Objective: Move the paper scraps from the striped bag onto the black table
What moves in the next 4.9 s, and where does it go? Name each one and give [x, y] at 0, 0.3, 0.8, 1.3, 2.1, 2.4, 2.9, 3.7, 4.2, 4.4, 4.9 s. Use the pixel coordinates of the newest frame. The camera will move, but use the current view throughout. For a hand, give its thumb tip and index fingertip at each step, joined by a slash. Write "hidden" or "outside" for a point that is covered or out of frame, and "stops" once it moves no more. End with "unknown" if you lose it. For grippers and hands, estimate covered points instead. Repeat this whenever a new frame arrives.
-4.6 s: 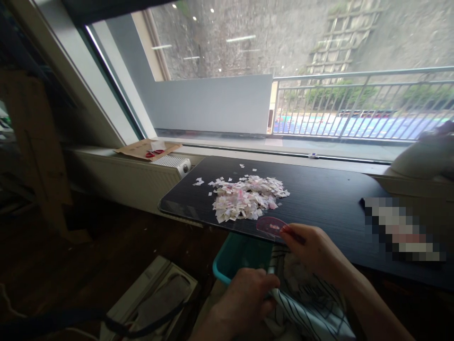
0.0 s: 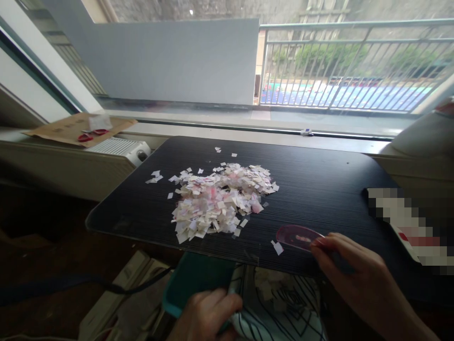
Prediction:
pink transparent protractor: [299, 238] [297, 239] [310, 265] [266, 223] [259, 228] [258, 229] [262, 232] [268, 224] [279, 223] [292, 239] [309, 249]
small white paper scrap: [277, 248] [274, 248] [280, 267] [285, 269] stops
left hand: [217, 325]/[238, 311] [216, 328]/[234, 320] [218, 326]/[236, 315] [224, 333]/[239, 325] [233, 334]/[242, 322] [234, 335]/[242, 321] [234, 336]/[241, 323] [231, 333]/[242, 323] [223, 334]/[241, 322] [223, 332]/[242, 320] [226, 329]/[243, 323]
right hand: [321, 256]/[323, 261] [320, 259]/[319, 264] [327, 271]/[327, 273] [282, 236]/[279, 239] [275, 239]/[279, 248] [273, 239]/[276, 248] [275, 239]/[279, 248] [277, 234]/[278, 239] [296, 236]/[297, 241] [304, 246]/[305, 249] [331, 272]/[329, 277]

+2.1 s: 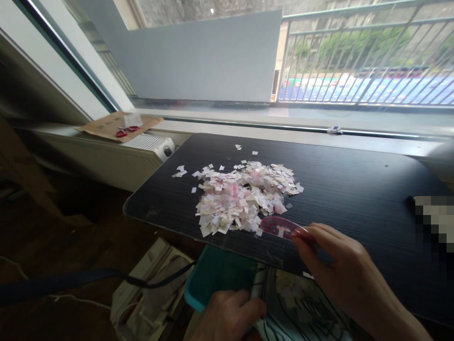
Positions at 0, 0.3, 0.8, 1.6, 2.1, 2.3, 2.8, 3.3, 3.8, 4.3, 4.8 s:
pink transparent protractor: [282, 228] [281, 229] [286, 233] [292, 226] [304, 225] [319, 244] [340, 257] [334, 261] [304, 224] [342, 267] [295, 255]
left hand: [250, 330]/[259, 320] [251, 331]/[260, 319] [250, 332]/[258, 320] [248, 329]/[260, 321] [240, 327]/[259, 320] [240, 326]/[260, 318] [245, 324]/[263, 322] [250, 331]/[267, 326] [244, 329]/[262, 320] [255, 331]/[272, 328] [248, 329]/[266, 319]
right hand: [301, 241]/[305, 252] [298, 241]/[302, 252] [300, 242]/[304, 251] [302, 237]/[302, 242] [324, 241]/[325, 247] [333, 253]/[333, 256] [367, 285]/[363, 290] [355, 272]/[350, 280] [324, 240]/[320, 243] [363, 276]/[362, 283] [318, 268]/[312, 270]

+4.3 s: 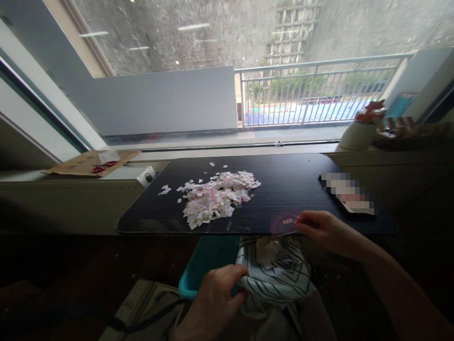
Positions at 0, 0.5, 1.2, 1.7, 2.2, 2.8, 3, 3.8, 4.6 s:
pink transparent protractor: [286, 223] [256, 223] [251, 203] [247, 205] [247, 217] [241, 229] [241, 219] [257, 203] [252, 204]
left hand: [240, 290]/[252, 282] [235, 291]/[247, 279] [247, 293]/[252, 281] [246, 294]/[253, 282] [248, 293]/[254, 281] [250, 293]/[253, 280] [248, 294]/[253, 280] [239, 301]/[249, 287] [237, 301]/[249, 287]
right hand: [294, 222]/[298, 229] [269, 224]/[268, 230] [259, 209]/[258, 210] [258, 209]/[256, 211] [257, 219]/[257, 223] [252, 232]/[255, 241] [251, 224]/[253, 231] [264, 211]/[264, 214] [264, 209]/[265, 215]

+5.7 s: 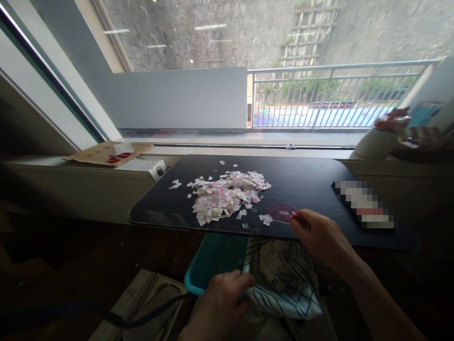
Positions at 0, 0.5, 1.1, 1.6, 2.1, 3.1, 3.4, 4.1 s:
pink transparent protractor: [283, 212] [284, 212] [296, 210] [293, 213] [286, 209] [291, 207] [290, 208] [284, 212]
small clump of paper scraps: [266, 219] [266, 219] [275, 218] [275, 219] stops
right hand: [293, 219]/[292, 224] [298, 220]/[296, 224] [306, 217]/[305, 220] [301, 223]/[302, 227] [296, 217]/[296, 221] [300, 216]/[300, 221] [300, 217]/[299, 220] [297, 220]/[295, 224]

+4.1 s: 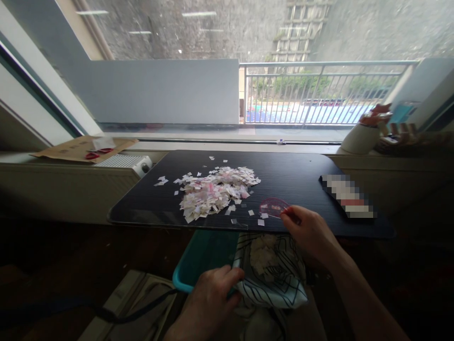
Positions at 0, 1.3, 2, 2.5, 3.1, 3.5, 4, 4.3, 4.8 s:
pink transparent protractor: [273, 207] [263, 203] [279, 225] [288, 214] [285, 226] [270, 213] [245, 223] [245, 226] [270, 215]
small clump of paper scraps: [263, 218] [265, 220] [269, 219] [270, 224] hidden hidden hidden hidden hidden
left hand: [229, 293]/[243, 284] [230, 295]/[243, 285] [227, 293]/[240, 284] [229, 293]/[241, 284] [228, 293]/[242, 285] [230, 294]/[243, 284] [245, 298]/[252, 285] stops
right hand: [285, 215]/[283, 219] [275, 211]/[275, 216] [290, 229]/[294, 237] [298, 225]/[299, 229] [296, 232]/[298, 240] [280, 223]/[277, 225] [258, 227]/[258, 235] [255, 233]/[257, 240] [280, 228]/[279, 225]

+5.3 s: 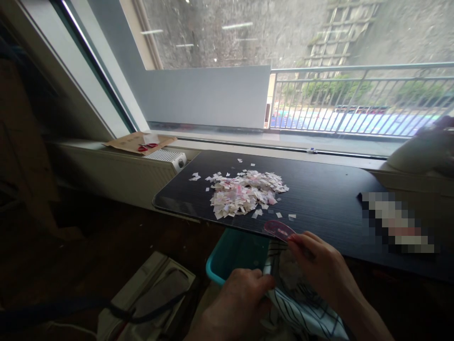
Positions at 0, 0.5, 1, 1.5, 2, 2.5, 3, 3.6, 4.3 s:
pink transparent protractor: [279, 230] [280, 231] [269, 222] [268, 215] [268, 215] [268, 219] [261, 222] [307, 214] [303, 220]
left hand: [265, 302]/[272, 293] [265, 304]/[272, 293] [263, 305]/[271, 293] [263, 305]/[271, 292] [262, 304]/[271, 291] [263, 306]/[270, 293] [262, 304]/[270, 291] [255, 298]/[267, 293] [253, 297]/[268, 291]
right hand: [292, 241]/[289, 243] [292, 242]/[289, 246] [279, 228]/[277, 233] [277, 220]/[276, 225] [278, 221]/[276, 226] [279, 226]/[279, 234] [276, 228]/[274, 236] [319, 224]/[315, 225] [318, 228]/[314, 230]

